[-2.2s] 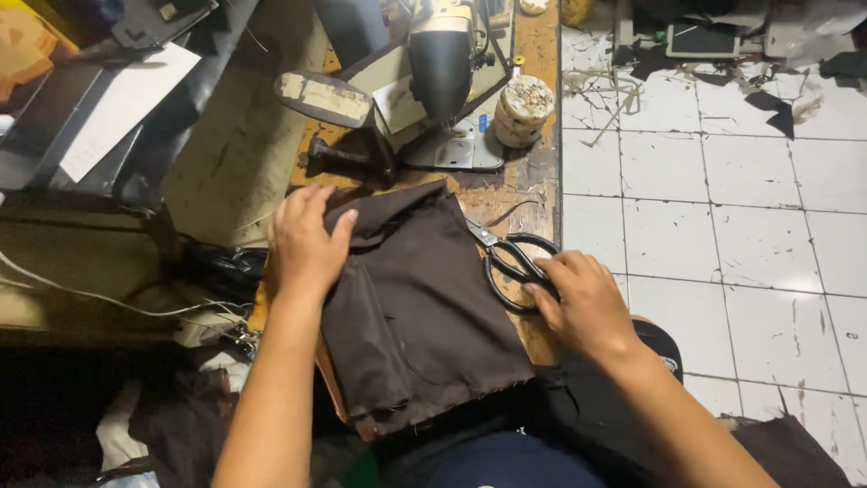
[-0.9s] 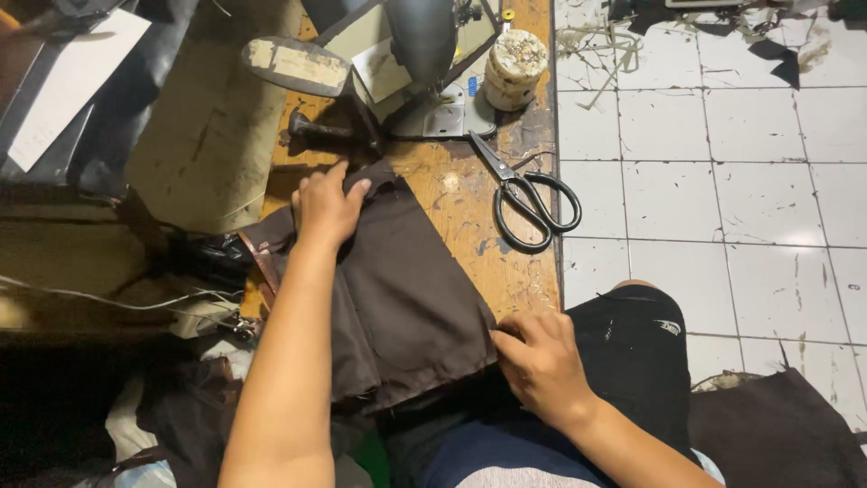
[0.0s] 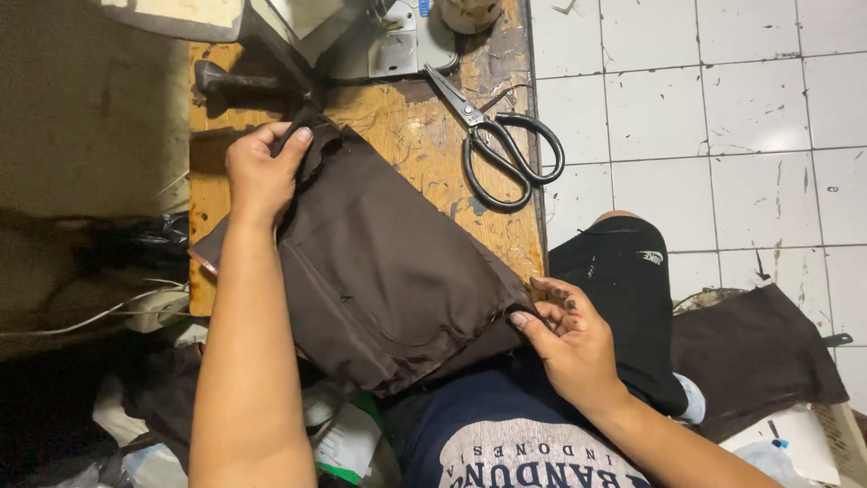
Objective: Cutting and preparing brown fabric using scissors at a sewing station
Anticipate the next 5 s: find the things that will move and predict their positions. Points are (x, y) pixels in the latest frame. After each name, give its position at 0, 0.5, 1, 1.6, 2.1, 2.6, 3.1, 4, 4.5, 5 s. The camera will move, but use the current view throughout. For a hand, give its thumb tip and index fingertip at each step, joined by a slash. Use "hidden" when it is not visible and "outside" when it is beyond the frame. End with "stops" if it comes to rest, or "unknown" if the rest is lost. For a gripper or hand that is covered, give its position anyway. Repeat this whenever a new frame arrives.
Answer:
brown fabric bag lining: (379, 264) (380, 270) (377, 272) (374, 274) (379, 273) (368, 278) (355, 265) (367, 274) stops
left hand: (304, 131)/(302, 128) (308, 132)/(305, 131) (279, 137)/(275, 127) (273, 139)/(262, 126) (324, 141)/(317, 121) (320, 143)/(323, 132) (320, 137)/(312, 114) (300, 134)/(298, 126) (303, 136)/(301, 127) (303, 134)/(299, 120)
right hand: (519, 319)/(535, 282) (524, 341)/(524, 300) (536, 342)/(533, 337) (537, 340)/(540, 326) (516, 318)/(525, 301) (368, 166)/(368, 148) (367, 176)/(355, 172) (350, 158)/(342, 145) (354, 167)/(352, 157) (341, 156)/(355, 126)

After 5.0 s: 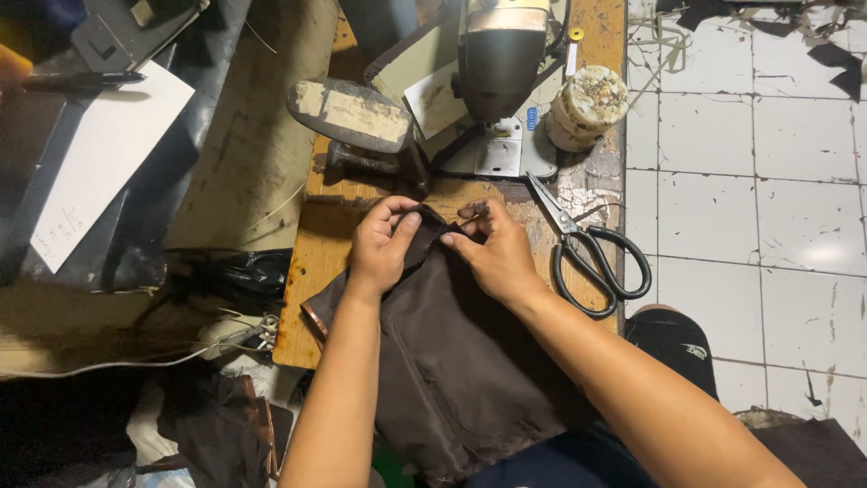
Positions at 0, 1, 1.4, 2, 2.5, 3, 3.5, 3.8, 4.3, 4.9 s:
left hand: (418, 216)/(416, 203) (449, 247)/(427, 231) (454, 247)/(433, 234) (452, 241)/(431, 225) (449, 245)/(436, 218) (447, 241)/(436, 217) (431, 220)/(415, 197) (425, 212)/(411, 200) (429, 215)/(420, 210) (440, 243)/(429, 214)
right hand: (446, 239)/(464, 214) (458, 253)/(456, 248) (457, 243)/(460, 227) (456, 239)/(457, 217) (456, 237)/(456, 211) (451, 237)/(454, 208) (453, 237)/(456, 210) (452, 237)/(450, 218) (448, 242)/(445, 228) (437, 199)/(446, 159)

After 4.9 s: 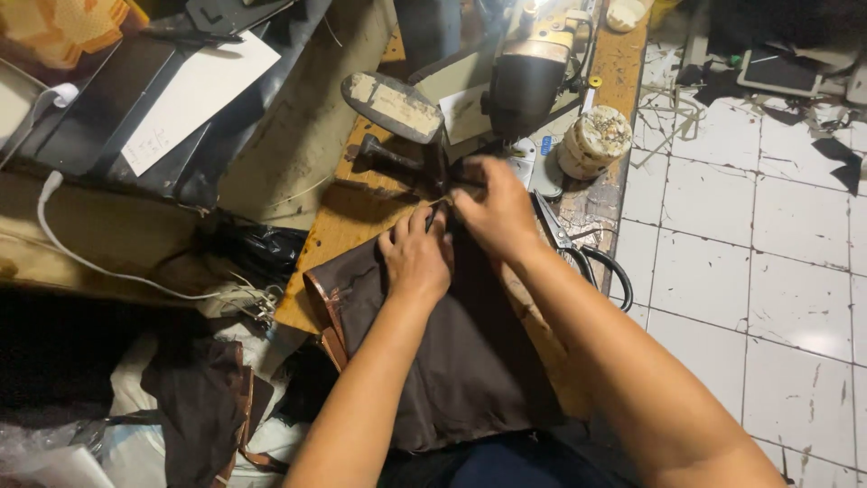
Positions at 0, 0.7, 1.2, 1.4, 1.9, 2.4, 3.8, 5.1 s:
brown fabric bag lining: (440, 332) (433, 332) (438, 329) (438, 330) (438, 332) (430, 328) (422, 349) (410, 348)
iron shoe last anvil: (398, 111) (392, 98) (396, 107) (398, 114) (397, 115) (445, 201) stops
left hand: (448, 238)/(443, 211) (448, 238)/(439, 205) (443, 233)/(436, 206) (444, 234)/(433, 206) (444, 233)/(438, 211) (438, 260)/(417, 214) (342, 375)/(341, 365) (344, 420)/(341, 388)
right hand: (453, 194)/(466, 161) (398, 136)/(407, 85) (407, 147)/(411, 90) (409, 154)/(420, 90) (412, 155)/(417, 96) (499, 270)/(496, 241) (524, 473)/(523, 484) (505, 484)/outside

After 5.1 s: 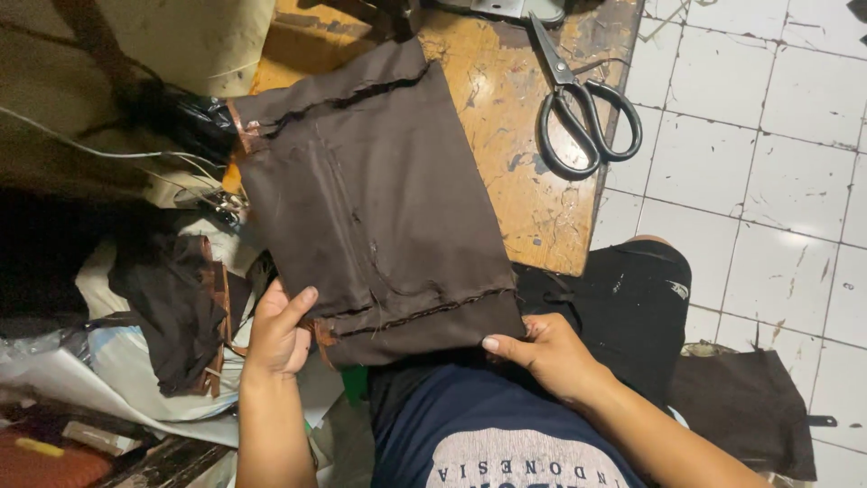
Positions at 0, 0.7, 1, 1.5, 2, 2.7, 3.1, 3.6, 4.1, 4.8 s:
brown fabric bag lining: (379, 210) (378, 207) (379, 204) (374, 204) (376, 209) (388, 200) (390, 202) (387, 200) (389, 205) (393, 194)
black-handled scissors: (574, 103) (574, 103) (574, 103) (574, 103) (574, 103) (574, 103) (574, 103) (574, 103) (591, 137) (571, 369)
left hand: (311, 290)/(307, 260) (329, 292)/(327, 263) (331, 292)/(327, 264) (328, 291)/(325, 268) (320, 289)/(328, 272) (466, 365)/(434, 322) (488, 334)/(507, 304) (485, 329)/(511, 307) (482, 331)/(510, 308) (500, 329)/(524, 302)
right hand: (486, 342)/(491, 347) (484, 346)/(494, 355) (481, 349)/(517, 364) (503, 295)/(499, 310) (487, 322)/(487, 317) (498, 331)/(495, 326) (500, 340)/(548, 344) (579, 221)/(587, 213) (604, 180)/(627, 174) (549, 393)/(553, 370)

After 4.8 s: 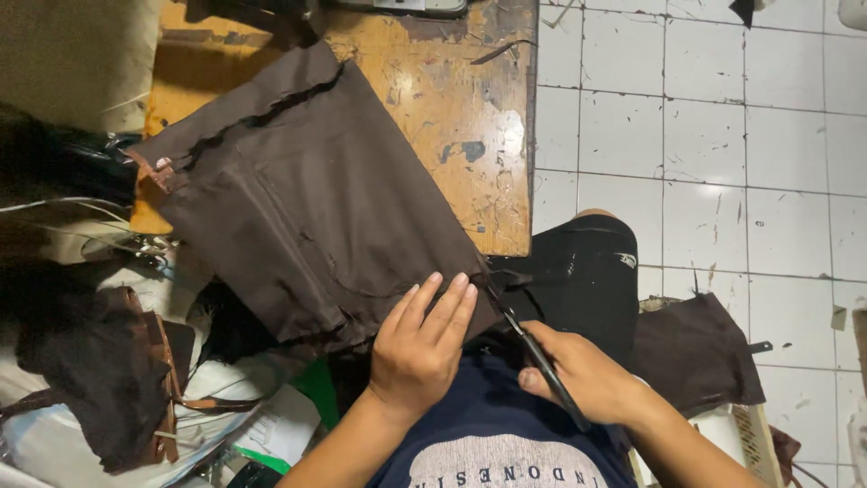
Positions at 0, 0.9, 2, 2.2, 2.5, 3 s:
brown fabric bag lining: (318, 203) (316, 201) (309, 199) (311, 196) (306, 195) (304, 192)
black-handled scissors: (531, 347) (522, 333) (519, 329) (509, 314) (503, 308) (498, 301)
right hand: (516, 376)/(517, 352) (505, 356)/(504, 334) (509, 363)/(509, 346) (502, 344)/(503, 337) (493, 336)/(506, 333) (491, 332)/(494, 324)

